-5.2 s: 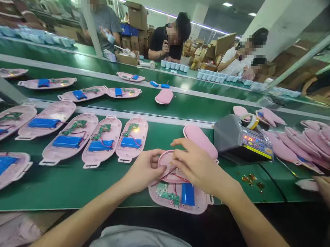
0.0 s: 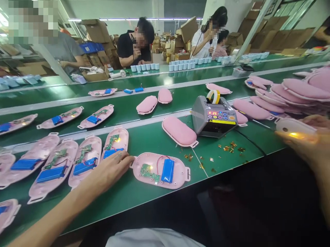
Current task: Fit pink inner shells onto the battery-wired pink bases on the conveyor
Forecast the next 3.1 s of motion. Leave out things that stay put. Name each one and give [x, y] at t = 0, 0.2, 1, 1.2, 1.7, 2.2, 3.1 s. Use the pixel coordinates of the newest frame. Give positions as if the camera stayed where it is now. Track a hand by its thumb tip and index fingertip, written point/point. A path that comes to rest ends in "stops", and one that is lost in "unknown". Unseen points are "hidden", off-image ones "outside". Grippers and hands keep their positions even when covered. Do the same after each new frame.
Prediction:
pink base with battery: [160, 171] [154, 170] [149, 176] stops
pink inner shell: hidden hidden [166, 137] [159, 138] [167, 141] [146, 155] hidden
left hand: [128, 162]/[133, 162] [122, 164]/[122, 170] [121, 167]/[122, 172] [126, 157]/[129, 162] [130, 160]/[133, 159] [129, 160]/[117, 160] unknown

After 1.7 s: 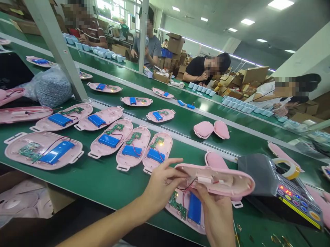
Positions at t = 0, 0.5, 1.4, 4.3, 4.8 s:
pink inner shell: [216, 180] [187, 178] hidden [217, 132] [217, 132]
pink base with battery: [161, 115] [161, 115] [161, 115] [193, 118] [197, 199]
left hand: [182, 178]/[188, 181] [183, 178]/[169, 168] unknown
right hand: [195, 183]/[202, 168] [188, 173]/[190, 165] [298, 221]/[289, 223] unknown

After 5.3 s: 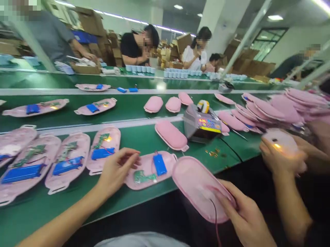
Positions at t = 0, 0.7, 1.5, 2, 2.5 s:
pink inner shell: hidden [158, 141] [142, 151] [150, 149] [145, 149]
piece of amber tape: hidden hidden hidden [204, 142] [133, 132]
left hand: [138, 155]/[139, 157] [126, 157]/[130, 157] [128, 151]/[127, 154] [133, 147]/[135, 146] [130, 152]/[133, 147]

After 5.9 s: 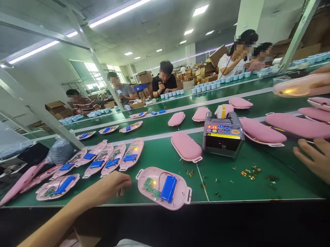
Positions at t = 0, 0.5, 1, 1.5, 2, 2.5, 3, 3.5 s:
pink base with battery: [163, 188] [163, 191] [161, 187] [150, 184] stops
pink inner shell: hidden hidden hidden [163, 170] [154, 158] [146, 160] [152, 158] [146, 161]
left hand: [134, 184]/[128, 197] [145, 172]/[145, 177] [150, 170]/[153, 173] [139, 166]/[142, 168] [140, 159]/[137, 154] [144, 161]/[149, 159] [147, 161]/[151, 160] [146, 164]/[150, 159]

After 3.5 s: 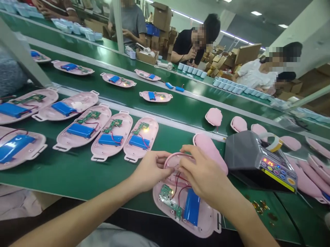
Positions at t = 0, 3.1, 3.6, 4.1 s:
pink inner shell: [178, 167] [209, 111] stops
pink base with battery: [156, 97] [166, 127] [181, 171] [175, 173]
left hand: [177, 171]/[180, 163] [177, 129]/[175, 102] [181, 187]/[177, 182] [175, 171]/[172, 176]

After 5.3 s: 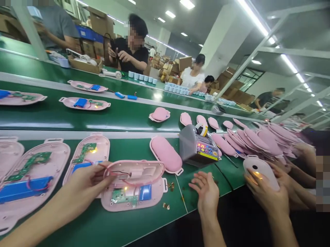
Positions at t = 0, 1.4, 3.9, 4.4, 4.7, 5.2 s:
pink inner shell: [135, 172] [125, 168] [151, 117] stops
pink base with battery: [85, 104] [85, 104] [140, 206] [142, 203] [144, 206] [136, 217]
left hand: [120, 175]/[110, 182] [109, 179]/[109, 174] [123, 210]/[129, 194] [138, 189]/[135, 180] [138, 185]/[136, 186] [116, 187]/[118, 191]
right hand: [219, 179]/[216, 177] [119, 161]/[126, 162] unknown

